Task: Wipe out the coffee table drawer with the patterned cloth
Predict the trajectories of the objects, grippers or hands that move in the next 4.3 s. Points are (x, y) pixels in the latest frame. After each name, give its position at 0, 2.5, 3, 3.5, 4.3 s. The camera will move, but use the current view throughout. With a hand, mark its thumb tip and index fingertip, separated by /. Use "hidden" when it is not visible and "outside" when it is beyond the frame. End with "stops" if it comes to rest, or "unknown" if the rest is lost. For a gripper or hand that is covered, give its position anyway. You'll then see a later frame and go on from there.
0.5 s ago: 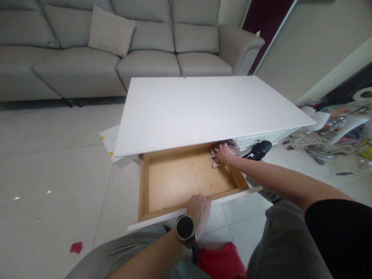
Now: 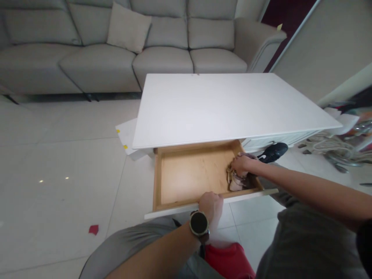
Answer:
patterned cloth: (239, 177) (155, 187) (162, 163) (159, 199) (171, 176)
right hand: (230, 167)/(229, 164) (164, 190)/(152, 187) (165, 162)/(154, 155) (174, 200)/(165, 207) (174, 172)/(172, 167)

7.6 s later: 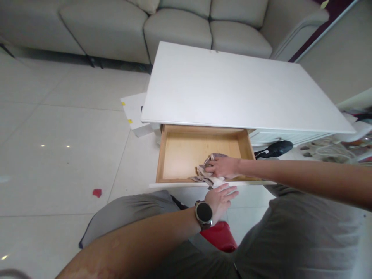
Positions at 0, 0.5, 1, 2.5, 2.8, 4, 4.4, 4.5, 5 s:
patterned cloth: (209, 172) (176, 170) (247, 166) (190, 151) (181, 157) (206, 166) (181, 162) (181, 161) (226, 146)
right hand: (218, 177)/(216, 177) (181, 177)/(180, 179) (251, 173)/(254, 175) (187, 160)/(180, 153) (179, 166)/(169, 163) (210, 177)/(202, 171) (176, 171)/(172, 163) (175, 169)/(170, 161) (220, 149)/(219, 141)

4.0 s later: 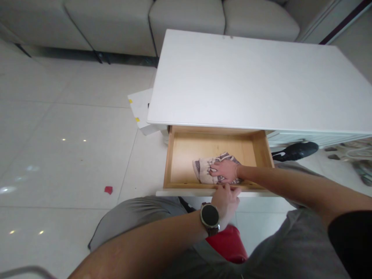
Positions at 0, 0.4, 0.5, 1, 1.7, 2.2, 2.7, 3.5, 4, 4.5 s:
patterned cloth: (216, 169) (189, 165) (189, 163) (239, 147) (231, 154) (187, 153) (238, 148) (235, 161) (244, 155) (211, 150)
right hand: (220, 182)/(212, 175) (184, 174)/(180, 165) (183, 172)/(178, 163) (232, 151)/(231, 141) (228, 162)/(224, 151) (180, 164)/(176, 154) (229, 151)/(232, 140) (238, 186)/(237, 189) unknown

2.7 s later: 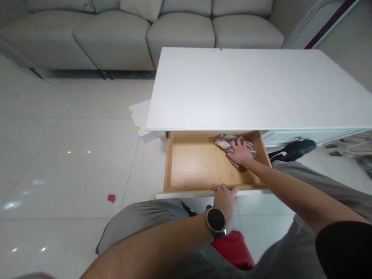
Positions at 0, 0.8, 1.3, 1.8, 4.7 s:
patterned cloth: (235, 150) (232, 162) (242, 156) (209, 153) (242, 147)
wooden drawer with white front: (215, 161) (220, 166) (221, 164) (221, 163) (224, 166)
left hand: (234, 200)/(235, 197) (219, 168)/(223, 163) (251, 167)/(246, 148) (215, 151)/(209, 141) (246, 152)/(249, 144)
right hand: (226, 153)/(229, 142) (236, 186)/(236, 190) unknown

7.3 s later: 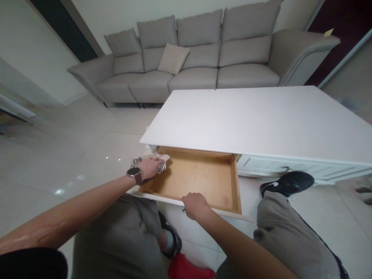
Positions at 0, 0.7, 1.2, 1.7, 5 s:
patterned cloth: (153, 161) (159, 157) (156, 163) (161, 168) (213, 193)
left hand: (156, 172)/(163, 164) (159, 164)/(165, 156) (157, 173)/(163, 161) (171, 165)/(174, 155) (203, 202)/(209, 197)
right hand: (187, 209)/(185, 204) (189, 202)/(185, 199) (189, 203)/(185, 198) (186, 208)/(182, 202) (175, 202)/(171, 198)

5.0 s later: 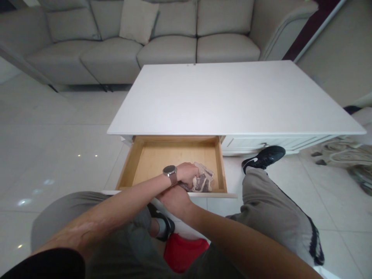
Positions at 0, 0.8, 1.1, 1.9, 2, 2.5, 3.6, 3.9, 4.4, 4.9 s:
patterned cloth: (199, 178) (201, 181) (174, 176) (141, 176) (133, 172) (135, 184) (174, 165) (184, 161) (208, 161) (140, 157)
wooden drawer with white front: (173, 164) (178, 164) (178, 165) (180, 165) (181, 165) (180, 164) (178, 153) stops
left hand: (190, 188)/(195, 182) (194, 190)/(201, 180) (162, 188)/(170, 180) (129, 179)/(141, 175) (121, 180)/(133, 173) (132, 197)/(138, 187) unknown
right hand: (160, 194)/(155, 190) (158, 203)/(152, 199) (160, 211)/(157, 207) (159, 209)/(158, 206) (158, 208)/(157, 205) (165, 197)/(154, 193) (199, 167)/(195, 164) (221, 157)/(219, 150) (221, 144)/(223, 142) (218, 151)/(219, 147)

